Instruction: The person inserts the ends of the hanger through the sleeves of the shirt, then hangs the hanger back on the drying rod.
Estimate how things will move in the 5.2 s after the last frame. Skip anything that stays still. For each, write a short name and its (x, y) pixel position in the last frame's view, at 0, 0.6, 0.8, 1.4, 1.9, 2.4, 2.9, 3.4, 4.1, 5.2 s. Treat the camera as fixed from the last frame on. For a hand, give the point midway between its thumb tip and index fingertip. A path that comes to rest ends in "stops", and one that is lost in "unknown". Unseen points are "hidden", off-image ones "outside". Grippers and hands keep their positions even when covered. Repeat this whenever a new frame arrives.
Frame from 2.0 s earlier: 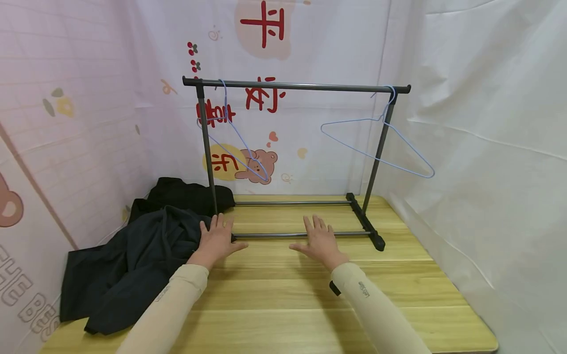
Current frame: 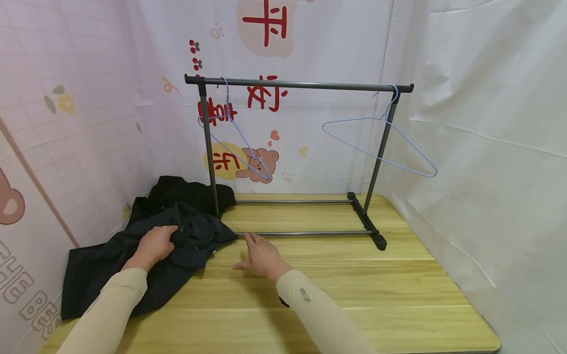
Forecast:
dark collared button-up shirt: (159, 256) (173, 247) (186, 244) (218, 248) (256, 236) (286, 217) (304, 214) (283, 243) (285, 241) (282, 236)
left hand: (173, 237) (209, 233) (225, 234) (252, 220) (264, 260) (253, 209) (276, 189) (227, 221) (266, 252) (251, 196)
right hand: (239, 250) (255, 238) (260, 231) (291, 223) (330, 210) (359, 183) (366, 168) (329, 241) (312, 223) (312, 205)

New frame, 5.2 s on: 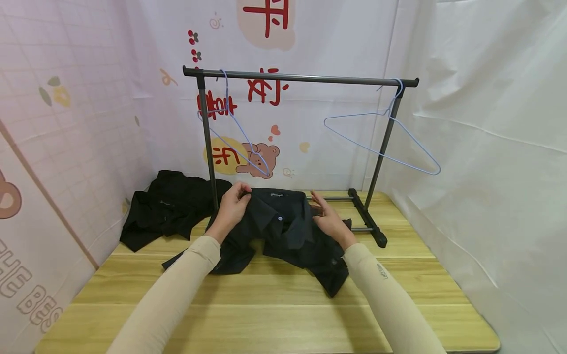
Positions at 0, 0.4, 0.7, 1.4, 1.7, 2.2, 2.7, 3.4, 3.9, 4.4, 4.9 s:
dark collared button-up shirt: (282, 234) (281, 236) (285, 236) (292, 230) (300, 226) (299, 213) (284, 241) stops
left hand: (250, 193) (250, 194) (253, 193) (262, 207) (239, 226) (227, 187) (217, 224) (265, 211) (262, 211) (259, 211) (258, 214)
right hand: (313, 203) (305, 222) (304, 211) (314, 199) (332, 195) (339, 183) (320, 219) (313, 210) (319, 223) (325, 227) (351, 193)

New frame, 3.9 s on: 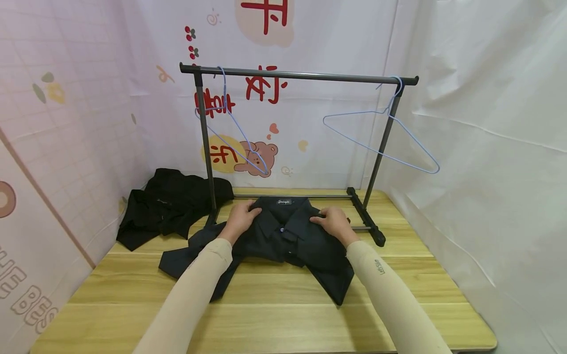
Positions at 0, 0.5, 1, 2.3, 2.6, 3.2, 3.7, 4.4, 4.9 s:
light blue wire hanger: (384, 132) (384, 132) (384, 132) (376, 132) (376, 121) (360, 146) (335, 188) (307, 206) (294, 212)
left hand: (261, 210) (257, 210) (256, 214) (256, 216) (257, 216) (257, 212) (253, 206) (261, 210) (273, 203)
right hand: (318, 222) (323, 227) (350, 192) (406, 149) (409, 142) (404, 162) (384, 191) (352, 204) (326, 207)

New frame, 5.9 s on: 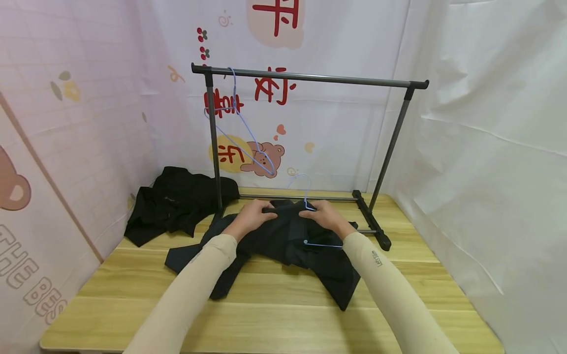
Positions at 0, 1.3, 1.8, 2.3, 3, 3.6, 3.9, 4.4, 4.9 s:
dark collared button-up shirt: (288, 239) (302, 222) (302, 220) (302, 228) (296, 229) (290, 230) stops
light blue wire hanger: (314, 220) (356, 211) (359, 211) (353, 211) (339, 210) (318, 206) (310, 203) (309, 199) (307, 199)
left hand: (277, 213) (166, 206) unknown
right hand: (303, 215) (353, 201) (357, 202) (349, 204) (332, 202) (313, 200) (323, 206) (333, 203) (331, 201)

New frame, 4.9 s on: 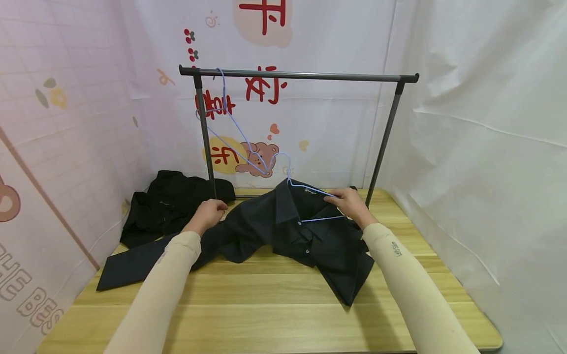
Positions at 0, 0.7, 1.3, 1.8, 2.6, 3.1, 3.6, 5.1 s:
right hand: (325, 199) (319, 198) (304, 230) (309, 227) (337, 204) (336, 201) (327, 208) unknown

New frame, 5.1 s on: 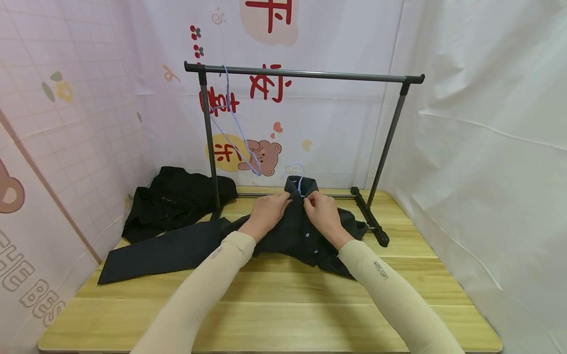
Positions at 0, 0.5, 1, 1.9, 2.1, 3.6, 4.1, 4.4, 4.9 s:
dark collared button-up shirt: (285, 233) (285, 229) (286, 229) (293, 215) (293, 217) (285, 226) (285, 226) (287, 227) (294, 218)
light blue wire hanger: (300, 199) (289, 198) (295, 202) (313, 177) (315, 179) (281, 190) (287, 190) (290, 190) (306, 180)
left hand: (286, 200) (276, 200) (282, 199) (235, 200) (212, 198) (256, 189) (263, 189) (267, 188) (254, 190)

